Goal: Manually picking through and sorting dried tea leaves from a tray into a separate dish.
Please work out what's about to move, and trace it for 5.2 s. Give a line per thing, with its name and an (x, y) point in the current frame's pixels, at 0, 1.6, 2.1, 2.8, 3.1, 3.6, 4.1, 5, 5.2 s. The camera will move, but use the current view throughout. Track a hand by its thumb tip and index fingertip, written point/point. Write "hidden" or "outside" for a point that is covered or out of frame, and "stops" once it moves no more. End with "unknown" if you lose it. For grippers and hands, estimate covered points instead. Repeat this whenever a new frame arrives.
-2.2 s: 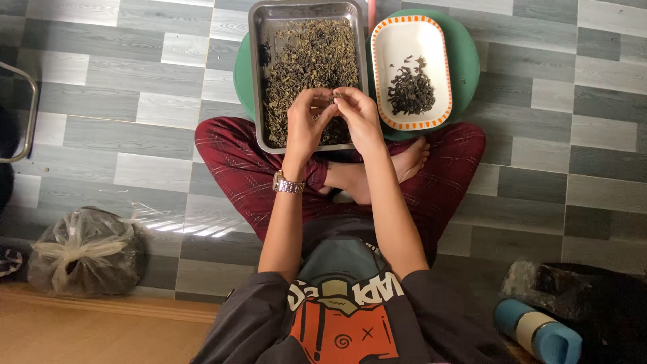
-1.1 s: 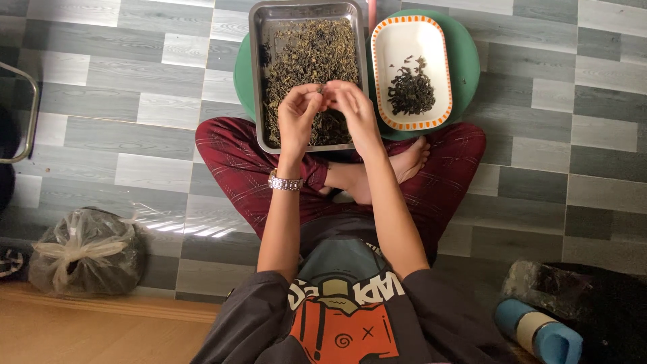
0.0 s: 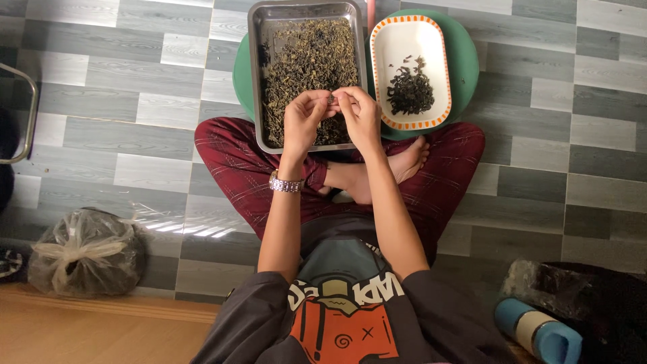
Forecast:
right hand: (340, 95)/(335, 93) (359, 178)/(353, 180) (320, 238)/(320, 233) (311, 246)/(327, 234) (311, 246)/(328, 241) (322, 241)/(320, 239) (318, 238)/(323, 237) (333, 237)/(340, 223) (338, 241)/(346, 235)

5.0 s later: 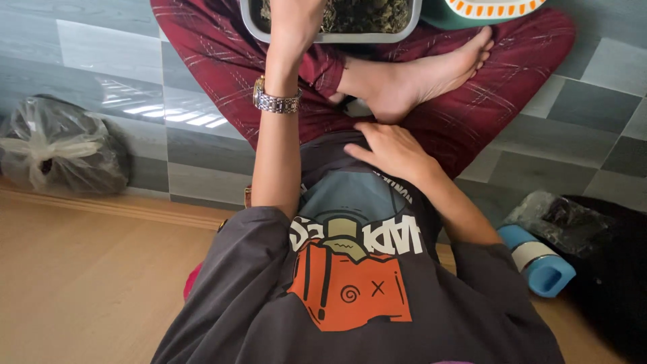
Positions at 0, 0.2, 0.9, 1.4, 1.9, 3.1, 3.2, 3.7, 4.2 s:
right hand: (349, 150)/(359, 132) (354, 155)/(365, 149) (368, 168)/(379, 161) (387, 89)/(392, 81) outside outside outside outside outside

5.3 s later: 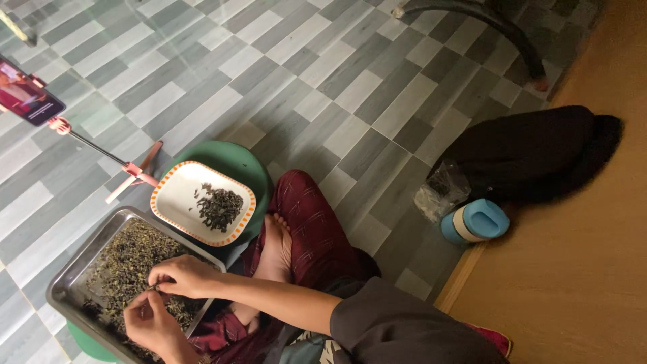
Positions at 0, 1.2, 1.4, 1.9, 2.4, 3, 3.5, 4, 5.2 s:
small clump of dried tea leaves: (154, 288) hidden hidden (170, 272) stops
left hand: (152, 291)/(150, 292) (150, 296)/(150, 298) (162, 279)/(164, 279) (157, 283)/(157, 278) (157, 279)/(159, 267) (158, 279)/(157, 269) (165, 276)/(159, 269) (162, 277)/(160, 267) (170, 274)/(160, 270)
right hand: (158, 289)/(151, 282) (155, 292)/(154, 287) (171, 269)/(169, 264) (174, 262)/(172, 257) (175, 254)/(167, 254) (174, 259)/(169, 258) (170, 271)/(167, 263) (170, 269)/(171, 264) (172, 269)/(171, 266)

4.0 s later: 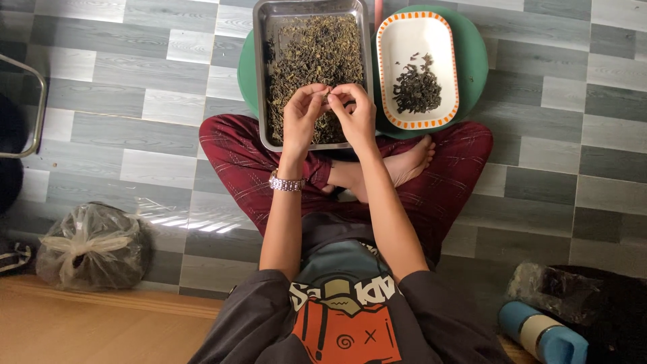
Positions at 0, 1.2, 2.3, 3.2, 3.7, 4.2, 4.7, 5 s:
left hand: (319, 94)/(324, 85) (324, 99)/(321, 87) (321, 98)/(319, 87) (323, 97)/(322, 88) (319, 94)/(325, 86) (301, 90)/(312, 85) (306, 93)/(314, 86) (312, 95)/(315, 89)
right hand: (330, 96)/(334, 93) (331, 98)/(333, 94) (338, 96)/(347, 82) (328, 102)/(332, 94) (333, 97)/(336, 93) (378, 81)/(379, 80) (453, 87)/(458, 83) (503, 94)/(504, 92)

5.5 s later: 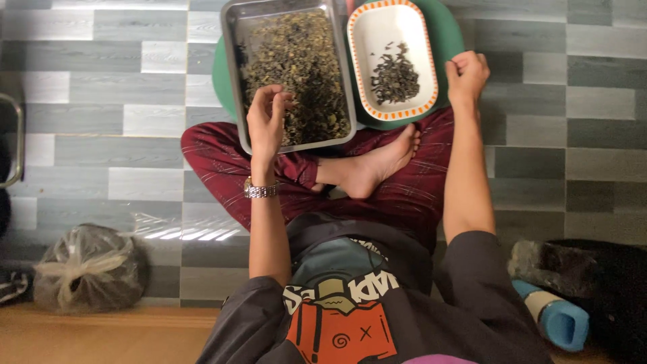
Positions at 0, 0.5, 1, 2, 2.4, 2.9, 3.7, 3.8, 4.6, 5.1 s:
left hand: (279, 94)/(281, 88) (284, 96)/(282, 90) (284, 96)/(283, 91) (285, 106)/(279, 94) (281, 102)/(275, 95) (280, 105)/(275, 99) (295, 125)/(289, 124) (295, 126)/(288, 126) (308, 100)/(306, 90) (296, 103)/(301, 93)
right hand: (449, 61)/(456, 61) (434, 36)/(439, 33) (340, 78)/(339, 77) (312, 86)/(309, 79) (312, 87)/(314, 80) (314, 98)/(318, 92) (348, 94)/(349, 86) (367, 88)/(369, 80) (382, 105)/(385, 104) (381, 118)/(384, 116)

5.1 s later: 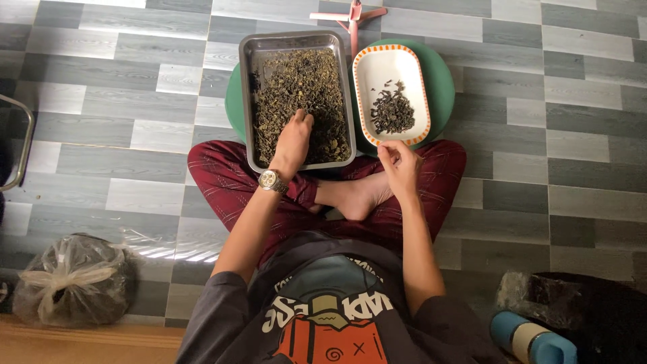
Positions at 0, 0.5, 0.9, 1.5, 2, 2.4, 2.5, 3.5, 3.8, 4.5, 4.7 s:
left hand: (302, 131)/(308, 122) (300, 127)/(303, 122) (288, 123)/(299, 119) (294, 127)/(300, 114) (290, 127)/(295, 111) (287, 124)/(295, 109) (285, 126)/(293, 110) (303, 147)/(296, 132) (286, 130)/(274, 111) (280, 111)/(277, 111) (286, 113)/(289, 115)
right hand: (380, 147)/(383, 145) (373, 153)/(375, 150) (366, 155)/(367, 152) (344, 151)/(344, 147) (328, 147)/(328, 140) (300, 127)/(302, 119) (299, 129)/(300, 121) (318, 127)/(322, 126) (319, 124)/(323, 125) (319, 125)/(323, 125) (318, 124)/(316, 120)

